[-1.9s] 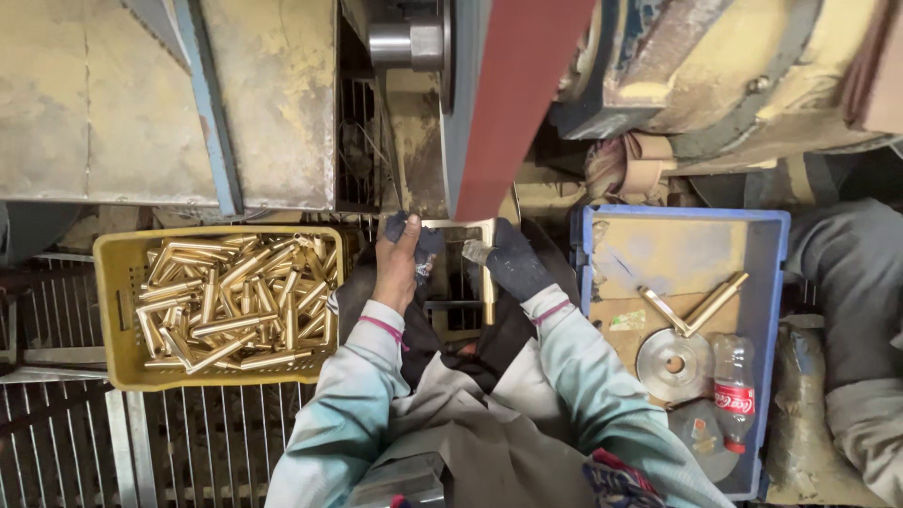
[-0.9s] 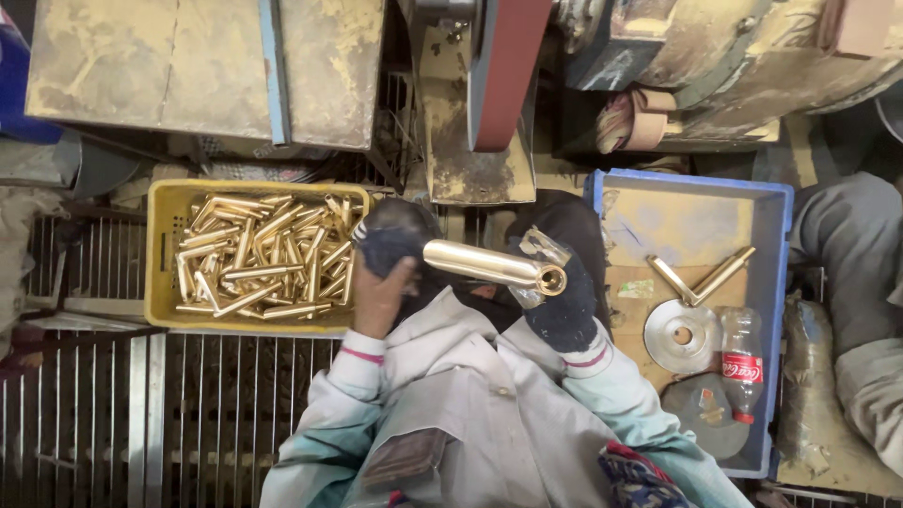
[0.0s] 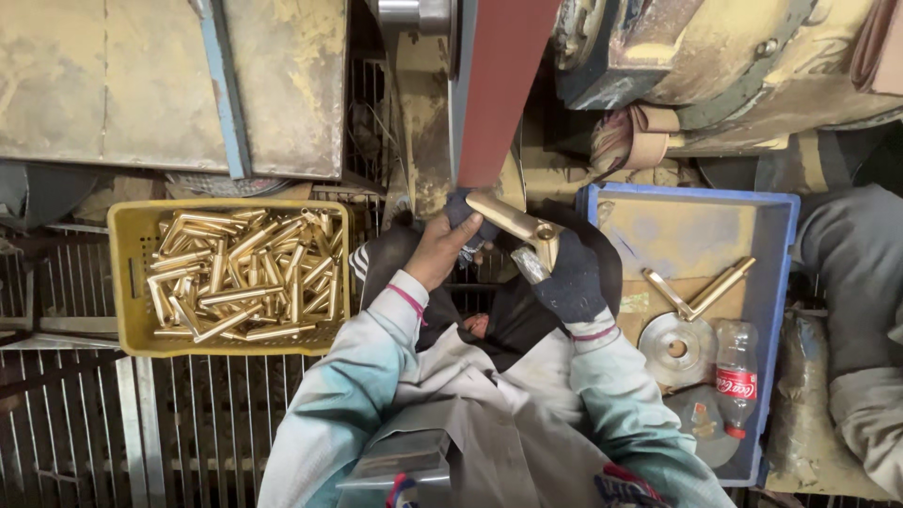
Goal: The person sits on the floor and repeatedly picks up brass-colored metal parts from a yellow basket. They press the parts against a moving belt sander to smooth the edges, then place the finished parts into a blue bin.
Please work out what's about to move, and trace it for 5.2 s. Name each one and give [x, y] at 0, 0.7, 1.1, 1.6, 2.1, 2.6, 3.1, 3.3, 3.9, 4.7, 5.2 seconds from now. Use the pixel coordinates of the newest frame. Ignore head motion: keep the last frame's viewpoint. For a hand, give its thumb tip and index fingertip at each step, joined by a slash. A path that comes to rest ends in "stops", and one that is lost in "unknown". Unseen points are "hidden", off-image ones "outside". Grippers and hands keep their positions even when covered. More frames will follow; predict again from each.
L-shaped brass handle: [516, 223] [499, 214] [487, 212] [489, 215] [523, 216] [500, 209] [485, 209] [512, 208] [494, 207] [494, 209] [535, 214]
left hand: [477, 216]/[488, 211] [455, 207]/[463, 210] [442, 205]/[450, 207] [445, 206]/[452, 211] [476, 208]/[482, 210] [456, 201]/[463, 205] [439, 202]/[446, 206] [466, 201]/[472, 204] [442, 201]/[448, 203] [441, 196]/[448, 201] [488, 214]/[489, 211]
right hand: [518, 255]/[544, 229] [497, 236]/[516, 209] [485, 231]/[502, 202] [485, 230]/[499, 214] [514, 234]/[530, 219] [494, 225]/[503, 211] [475, 221]/[483, 217] [500, 223]/[509, 214] [476, 219]/[486, 216] [470, 217]/[481, 215] [531, 243]/[547, 218]

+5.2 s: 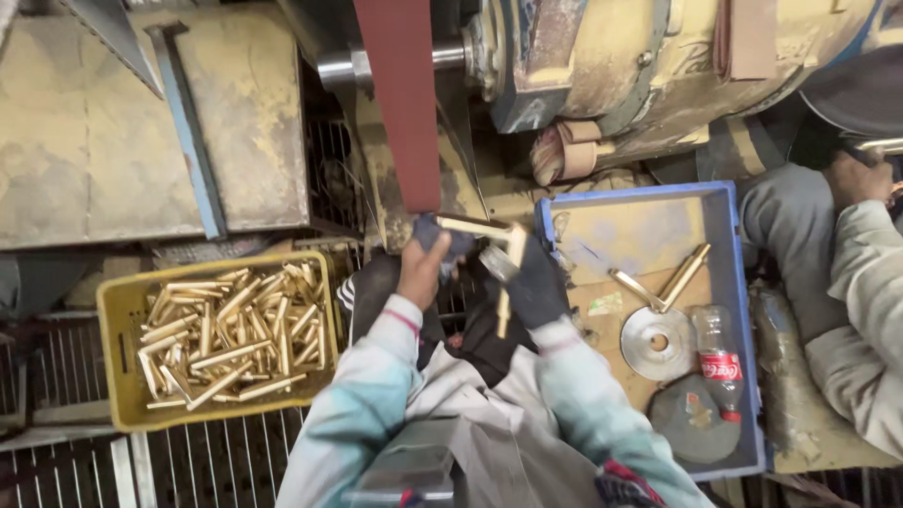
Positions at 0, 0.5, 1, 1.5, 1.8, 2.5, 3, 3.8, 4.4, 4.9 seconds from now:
L-shaped brass handle: [491, 231] [508, 312] [485, 333] [509, 348] [509, 341] [490, 337] [480, 304] [440, 336] [429, 292] [268, 348]
left hand: [448, 238]/[451, 236] [453, 359]/[439, 314] [435, 409]/[431, 351] [461, 430]/[432, 378] [468, 435]/[439, 375] [454, 423]/[434, 368] [423, 383]/[402, 341] [389, 365]/[404, 339] [340, 363]/[350, 348] [244, 394]/[242, 393]
right hand: [490, 258]/[502, 233] [509, 320]/[528, 271] [497, 345]/[504, 294] [504, 316]/[505, 273] [498, 308]/[494, 271] [481, 307]/[462, 279] [455, 327]/[445, 286] [420, 369]/[422, 323] [384, 351]/[376, 326] [391, 353]/[376, 340]

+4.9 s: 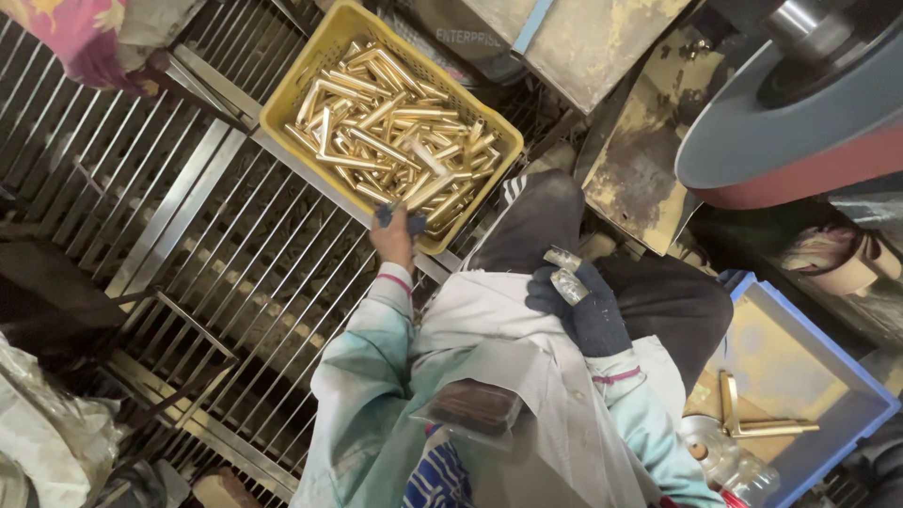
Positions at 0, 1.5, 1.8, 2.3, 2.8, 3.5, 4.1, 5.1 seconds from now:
L-shaped brass handle: [435, 178] [473, 150] [473, 150] [473, 150] [471, 150] [454, 132] [469, 138] [469, 138]
left hand: [402, 194]/[396, 191] [466, 224]/[451, 211] [468, 216]/[446, 201] [472, 174]/[457, 162] [479, 171]/[470, 172] [479, 146]/[469, 151] [487, 208]/[474, 201] [522, 208]/[523, 178]
right hand: [563, 279]/[551, 257] [568, 266]/[553, 259] [568, 267]/[552, 261] [563, 271]/[549, 273] [555, 291]/[550, 289] [556, 272]/[547, 275] [558, 260]/[545, 265] [671, 311]/[695, 299]

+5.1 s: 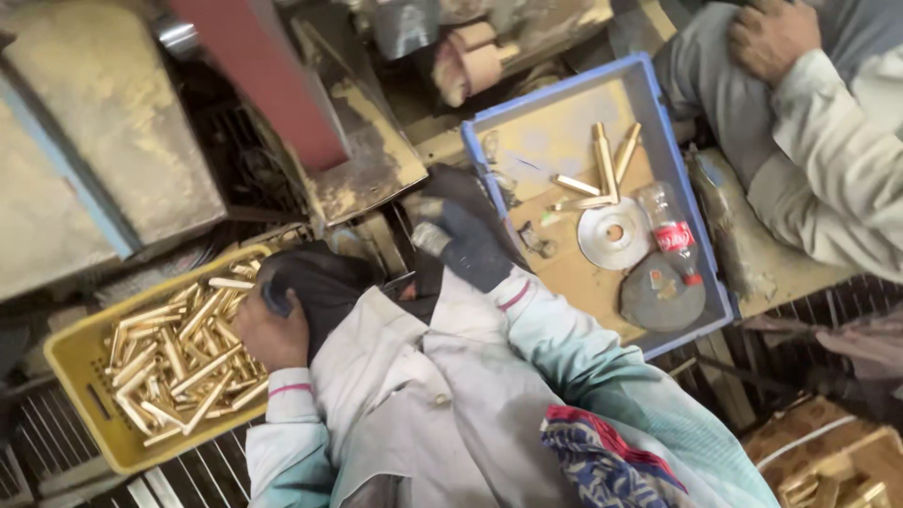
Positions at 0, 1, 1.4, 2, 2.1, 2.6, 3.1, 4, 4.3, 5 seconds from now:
L-shaped brass handle: [607, 181] [603, 168] [550, 189] [382, 299] [375, 296] [357, 263] [344, 234] [354, 250] [344, 237] [344, 249]
left hand: [293, 291]/[261, 281] [285, 281]/[253, 275] [348, 282]/[343, 269] [332, 306]/[347, 300] [330, 306]/[343, 300] [325, 277]/[334, 272] [315, 247]/[326, 246] [324, 263]/[338, 265] [310, 249]/[324, 254] [314, 259]/[321, 258]
right hand: [420, 233]/[421, 206] [581, 181]/[607, 165] [660, 51]/outside [419, 297]/[400, 261] [426, 290]/[408, 256] [374, 249]/[359, 221] [352, 218]/[350, 206] [360, 217]/[357, 213] [361, 222]/[352, 204] [351, 229]/[347, 214]

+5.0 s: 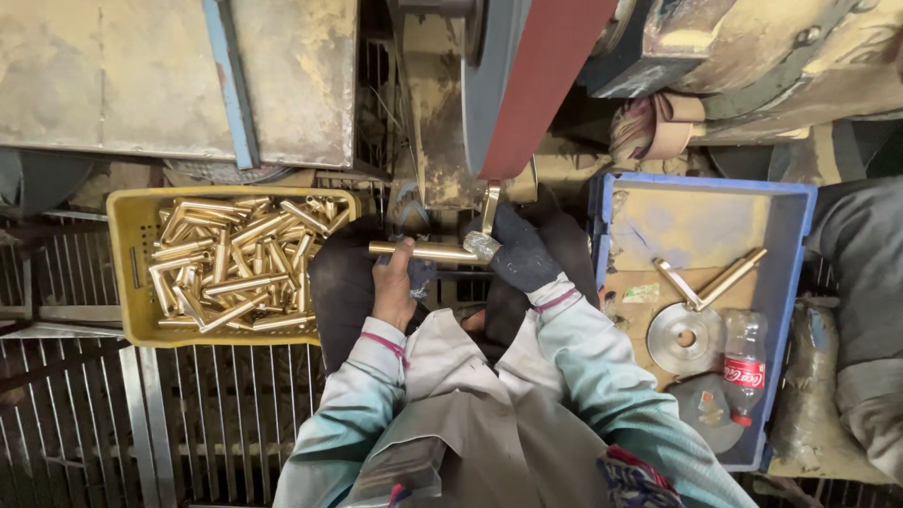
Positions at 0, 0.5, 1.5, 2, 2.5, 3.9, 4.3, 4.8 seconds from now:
L-shaped brass handle: [450, 253] [451, 245] [452, 296] [461, 360] [468, 312] [455, 225] [454, 217] [446, 210]
left hand: [407, 240]/[412, 240] [405, 231]/[410, 233] [392, 293]/[401, 261] [412, 375]/[422, 317] [426, 311]/[433, 292] [418, 223]/[415, 208] [416, 211]/[415, 200] [412, 201]/[414, 198]
right hand: [467, 239]/[468, 221] [468, 228]/[470, 211] [493, 330]/[503, 283] [485, 345]/[495, 312] [502, 284]/[505, 248] [503, 196]/[474, 203] [498, 196]/[485, 215] [492, 188]/[483, 200]

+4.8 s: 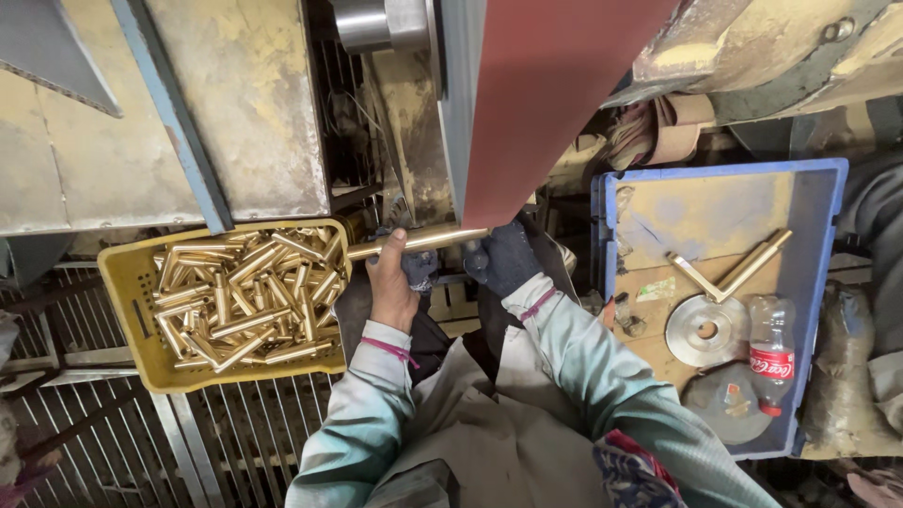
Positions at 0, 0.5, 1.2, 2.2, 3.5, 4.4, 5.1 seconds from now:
L-shaped brass handle: [437, 237] [439, 208] [490, 436] [479, 502] [443, 249] [438, 208] [470, 420]
left hand: [401, 232]/[402, 224] [398, 192]/[408, 193] [461, 491]/[443, 436] outside/[434, 476] [395, 240]/[401, 232] [399, 190]/[407, 188] [458, 478]/[434, 457]
right hand: [483, 209]/[475, 224] [478, 195]/[468, 195] [522, 372]/[486, 341] [524, 469]/[500, 416] [497, 234]/[476, 233] [481, 189]/[458, 196] [481, 417]/[481, 371]

